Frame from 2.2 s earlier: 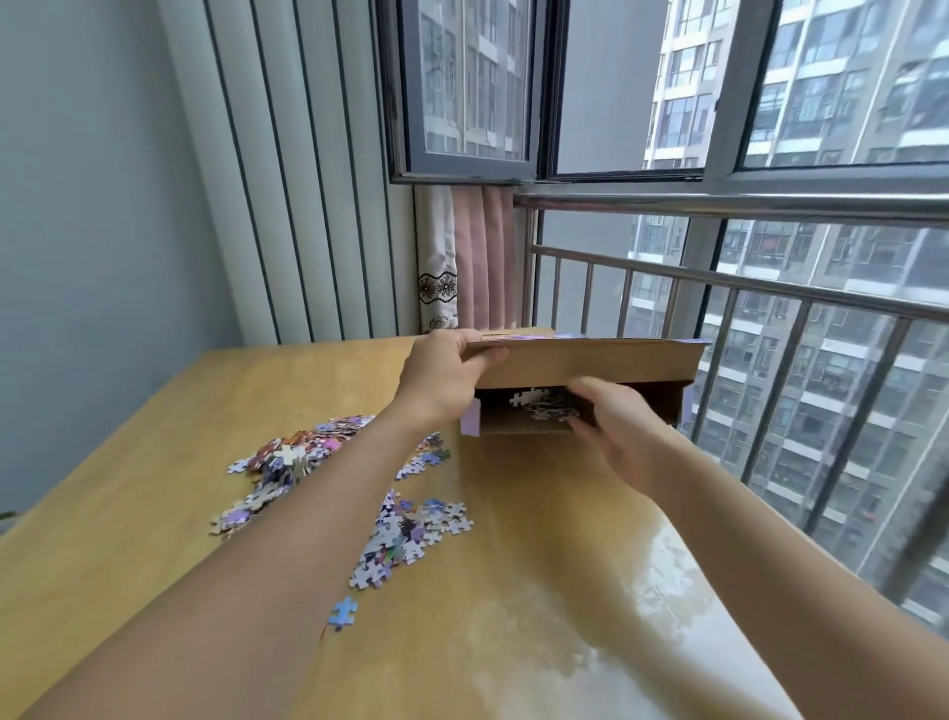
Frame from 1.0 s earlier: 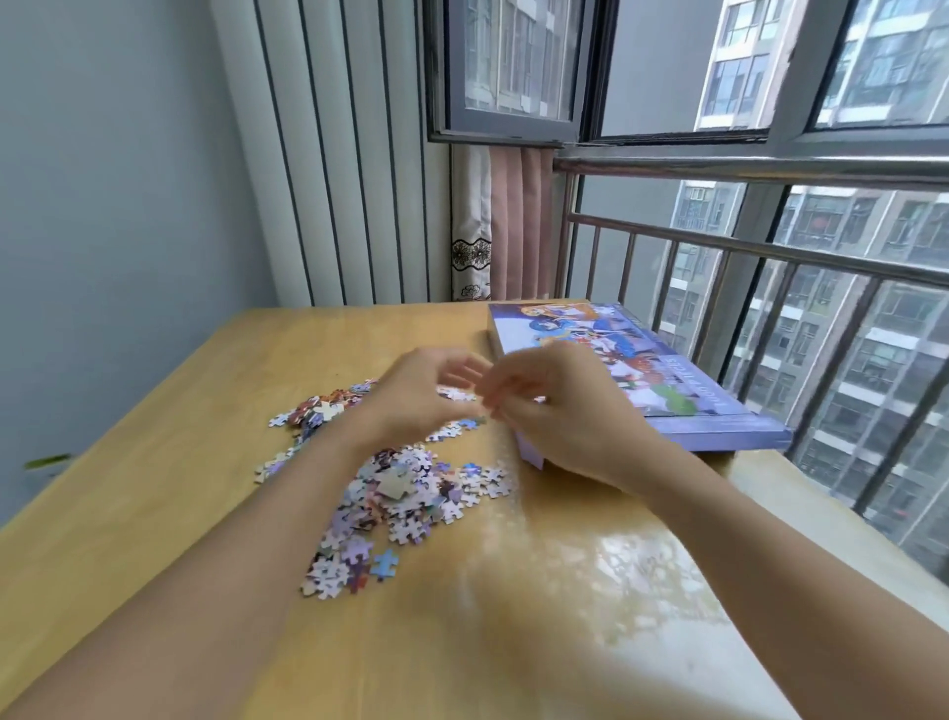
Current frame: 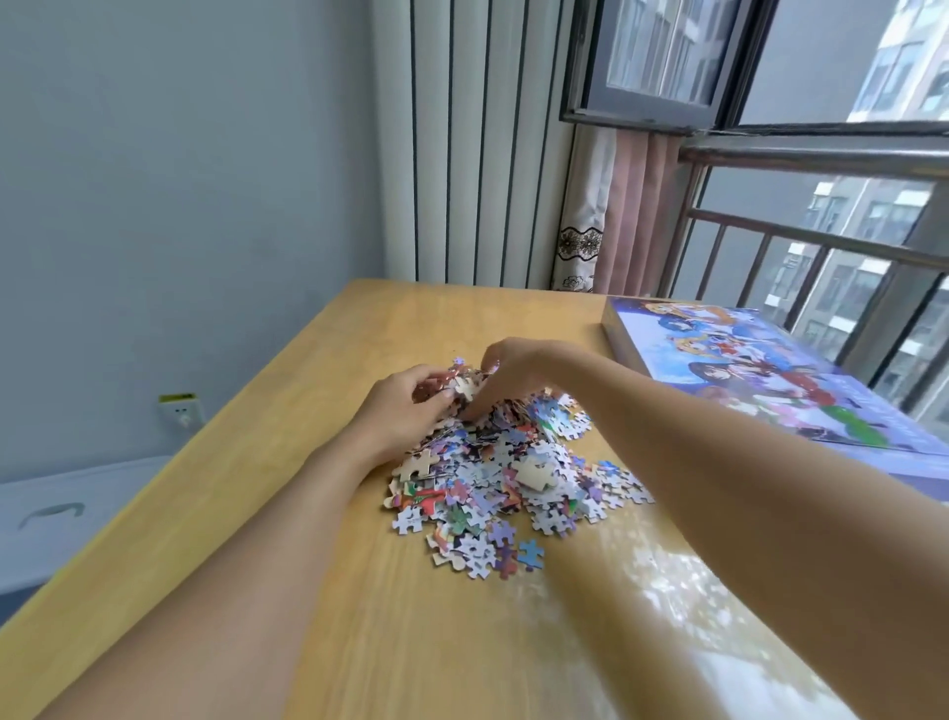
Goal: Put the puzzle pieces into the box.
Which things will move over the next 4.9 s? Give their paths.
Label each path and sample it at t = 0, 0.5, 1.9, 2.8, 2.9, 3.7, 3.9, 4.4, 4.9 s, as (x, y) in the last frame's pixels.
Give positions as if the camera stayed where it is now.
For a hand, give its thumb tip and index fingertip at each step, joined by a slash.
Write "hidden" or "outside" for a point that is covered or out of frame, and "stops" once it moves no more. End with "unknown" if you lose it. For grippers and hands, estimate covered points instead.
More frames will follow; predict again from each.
purple puzzle box: (749, 379) (749, 379) (740, 384) (775, 363) (777, 360) (790, 357) (790, 360) (771, 372) (752, 391)
pile of puzzle pieces: (492, 468) (495, 462) (507, 441) stops
handful of puzzle pieces: hidden hidden (789, 517) (774, 401) (772, 393) (748, 381) (750, 382) hidden hidden
left hand: (450, 390)/(448, 369) (451, 371)/(458, 364) (724, 411)/(695, 410) (734, 314)/(715, 329) (734, 309)/(715, 328) (734, 303)/(722, 325) (738, 305)/(734, 318) (734, 341)/(691, 372) (505, 349)/(500, 346)
right hand: (463, 411)/(488, 375) (531, 389)/(524, 387) (789, 523)/(759, 500) (764, 387)/(758, 399) (765, 383)/(756, 390) (766, 401)/(772, 408) (733, 409)/(717, 393) (718, 473)/(705, 421) (563, 486)/(588, 417)

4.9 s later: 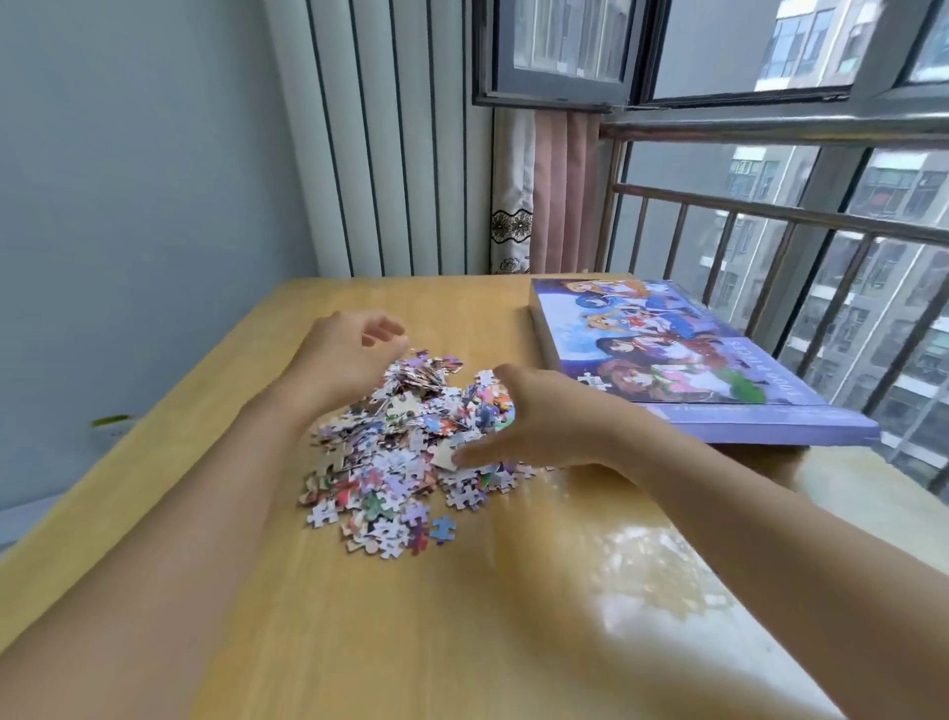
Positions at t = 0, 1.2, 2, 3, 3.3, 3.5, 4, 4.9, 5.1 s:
purple puzzle box: (667, 353) (667, 353) (667, 353) (667, 353) (667, 353) (667, 353) (666, 336) (687, 307) (689, 313)
pile of puzzle pieces: (403, 453) (397, 462) (421, 461) stops
handful of puzzle pieces: hidden (444, 397) (450, 385) (468, 401) (549, 424) (591, 420) (668, 416) (642, 336) (643, 340)
left hand: (410, 338)/(408, 335) (357, 376)/(371, 376) (451, 398)/(429, 365) (419, 354)/(420, 355) (501, 406)/(519, 381) (571, 439)/(598, 386) (613, 323)/(603, 337) (610, 265)/(615, 273) (609, 270)/(612, 275)
right hand: (460, 463)/(492, 396) (435, 435)/(426, 385) (439, 358)/(440, 365) (462, 385)/(457, 397) (543, 407)/(535, 419) (583, 393)/(571, 404) (659, 392)/(645, 403) (730, 272)/(685, 289) (697, 358)/(698, 364)

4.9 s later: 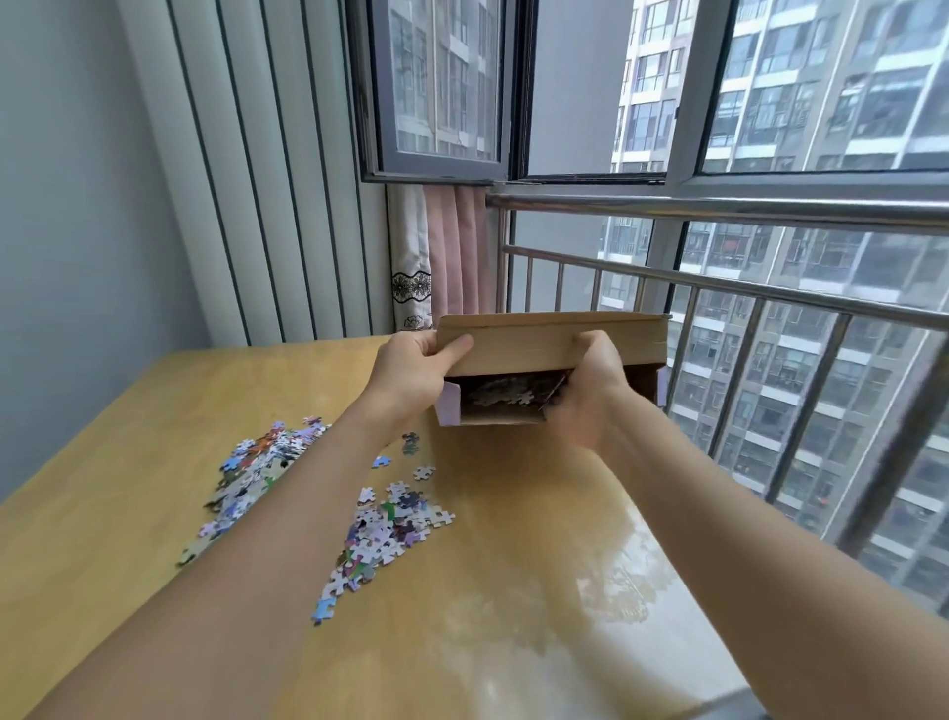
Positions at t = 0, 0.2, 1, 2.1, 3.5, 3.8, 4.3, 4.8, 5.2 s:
purple puzzle box: (552, 361) (553, 366) (551, 364) (536, 393) stops
pile of puzzle pieces: (319, 505) (319, 505) (319, 505) (319, 505) (271, 544) (257, 557) (239, 578) (263, 574) (273, 567)
handful of puzzle pieces: (509, 392) (510, 396) (485, 394) hidden hidden hidden hidden hidden hidden
left hand: (470, 335)/(476, 341) (469, 340)/(474, 342) (468, 338)/(473, 340) (473, 448)/(489, 440) (221, 451)/(222, 433) (262, 442)/(279, 441) (297, 499)/(279, 447) (288, 575)/(299, 466) (306, 528)/(305, 459)
right hand: (569, 334)/(539, 349) (553, 408)/(555, 413) (510, 387)/(522, 376) (512, 483)/(491, 497) (219, 451)/(247, 443) (262, 455)/(301, 469) (269, 574)/(304, 458) (304, 554)/(339, 458) (325, 505)/(335, 464)

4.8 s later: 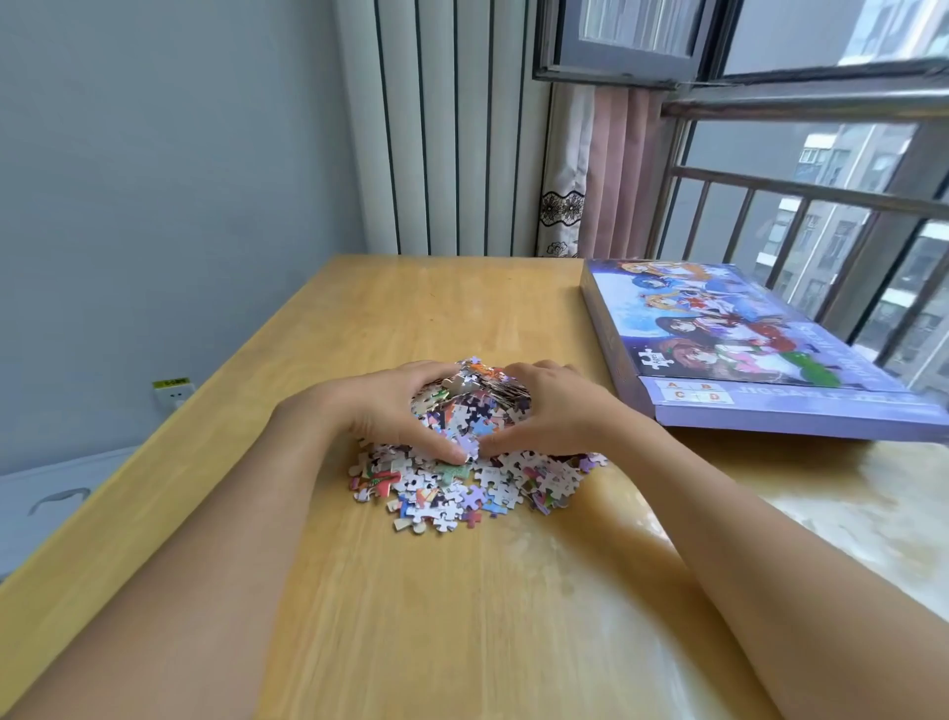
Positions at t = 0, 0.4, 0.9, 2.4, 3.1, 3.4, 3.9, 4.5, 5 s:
purple puzzle box: (718, 341) (718, 341) (718, 341) (718, 341) (717, 332) (740, 317) (764, 306) (773, 309) (784, 259)
pile of puzzle pieces: (467, 453) (471, 451) (471, 446) (522, 441) stops
handful of puzzle pieces: (472, 401) (478, 390) (493, 372) (556, 390) (727, 467) (734, 393) (752, 326) (703, 324) hidden
left hand: (464, 463)/(466, 366) (477, 425)/(474, 360) (485, 385)/(473, 347) (526, 336)/(523, 320) (672, 351)/(666, 354) (683, 276)/(656, 304) (695, 245)/(698, 253) (702, 247)/(706, 259) (690, 208)/(673, 216)
right hand: (475, 448)/(503, 366) (493, 407)/(501, 371) (492, 394)/(502, 379) (539, 367)/(532, 375) (702, 442)/(690, 448) (726, 362)/(715, 373) (767, 290)/(753, 287) (744, 306)/(731, 320) (791, 301)/(754, 299)

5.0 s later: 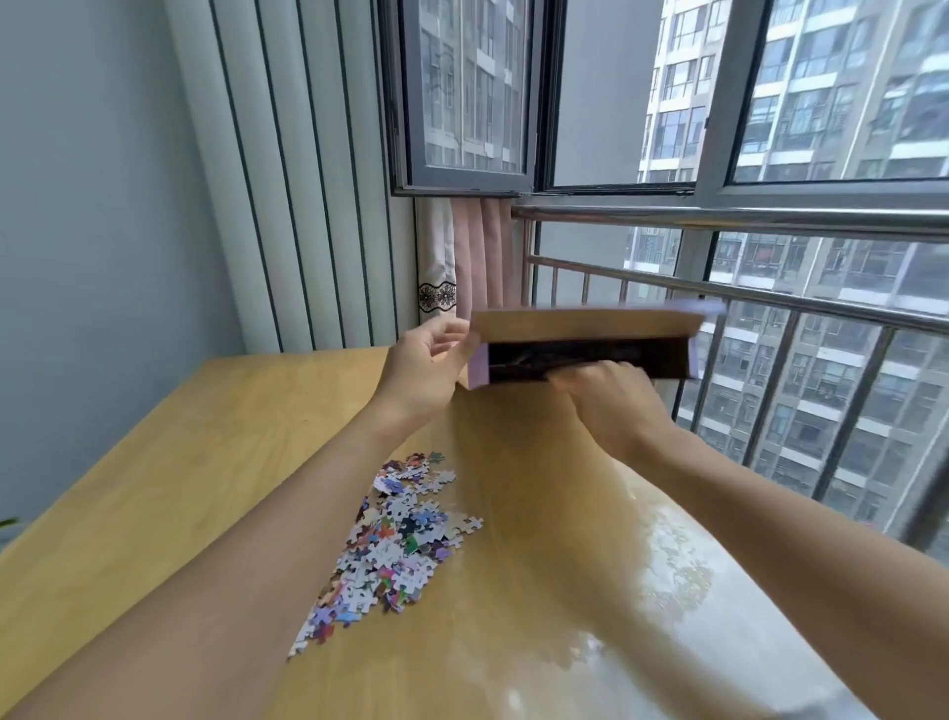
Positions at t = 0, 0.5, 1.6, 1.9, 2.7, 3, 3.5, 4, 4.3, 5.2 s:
purple puzzle box: (586, 344) (546, 409) stops
pile of puzzle pieces: (385, 537) (385, 537) (333, 548) (340, 559) (342, 560) (342, 562) (354, 556) stops
handful of puzzle pieces: hidden hidden hidden hidden (314, 493) (313, 485) (349, 443) (355, 444) (344, 473) (366, 483)
left hand: (483, 326)/(480, 328) (428, 412)/(434, 414) (288, 460)/(286, 457) (274, 450)/(304, 461) (267, 438)/(301, 446) (259, 433)/(294, 443) (272, 425)/(283, 428) (362, 484)/(338, 426) (299, 475)/(322, 445) (295, 459)/(314, 463)
right hand: (582, 384)/(558, 384) (531, 490)/(522, 452) (366, 469)/(430, 447) (293, 478)/(337, 453) (298, 540)/(305, 462) (311, 526)/(303, 460) (332, 475)/(343, 428) (335, 452)/(355, 428) (347, 499)/(353, 467) (361, 524)/(358, 488)

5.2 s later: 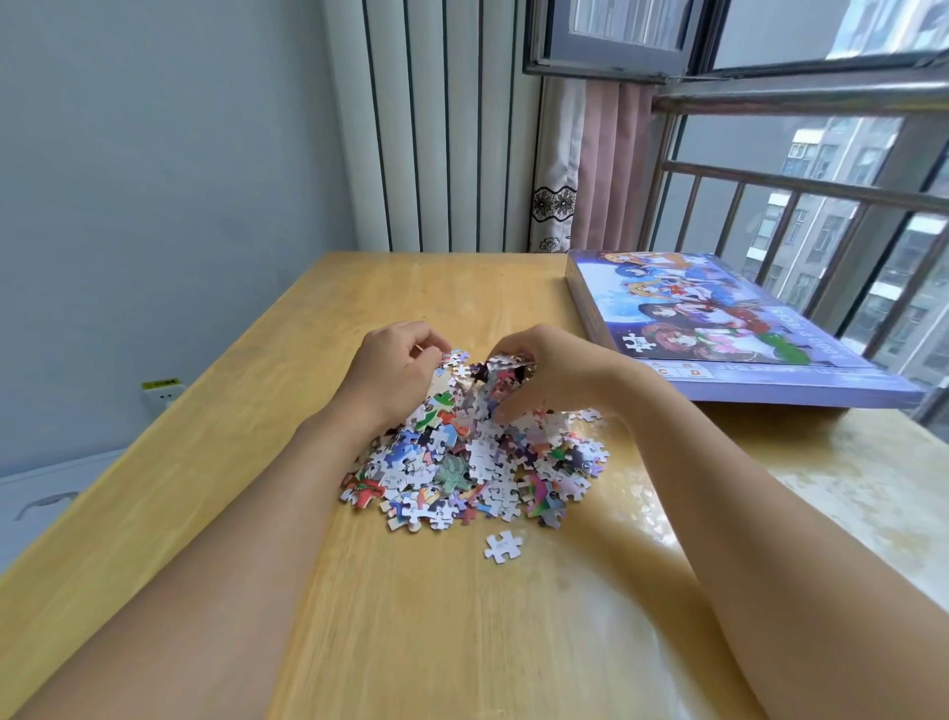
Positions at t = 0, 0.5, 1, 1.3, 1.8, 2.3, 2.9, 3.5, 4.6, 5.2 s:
purple puzzle box: (700, 325) (700, 325) (700, 325) (700, 317) (723, 299) (739, 292) (739, 303) (743, 294) (738, 311) (729, 302)
handful of puzzle pieces: (504, 377) (602, 371) (862, 424) outside outside (829, 270) (839, 296) (863, 278) (891, 284) (891, 284)
single pale puzzle piece: hidden hidden hidden hidden hidden hidden (755, 366) (794, 437) (781, 437) (734, 324)
left hand: (433, 344)/(450, 351) (451, 338)/(466, 341) (587, 358)/(611, 326) (655, 373)/(672, 360) (671, 260)/(671, 277) (680, 238)/(677, 260) (691, 248)/(696, 262) (692, 241)/(690, 266) (692, 260)/(692, 271) (682, 252)/(681, 262)
right hand: (498, 417)/(494, 382) (544, 377)/(531, 376) (654, 384)/(632, 403) (734, 388)/(702, 405) (800, 301)/(754, 298) (870, 234)/(768, 263) (785, 263)/(736, 318) (744, 364)/(723, 348) (783, 440)/(788, 439) (742, 316)/(743, 311)

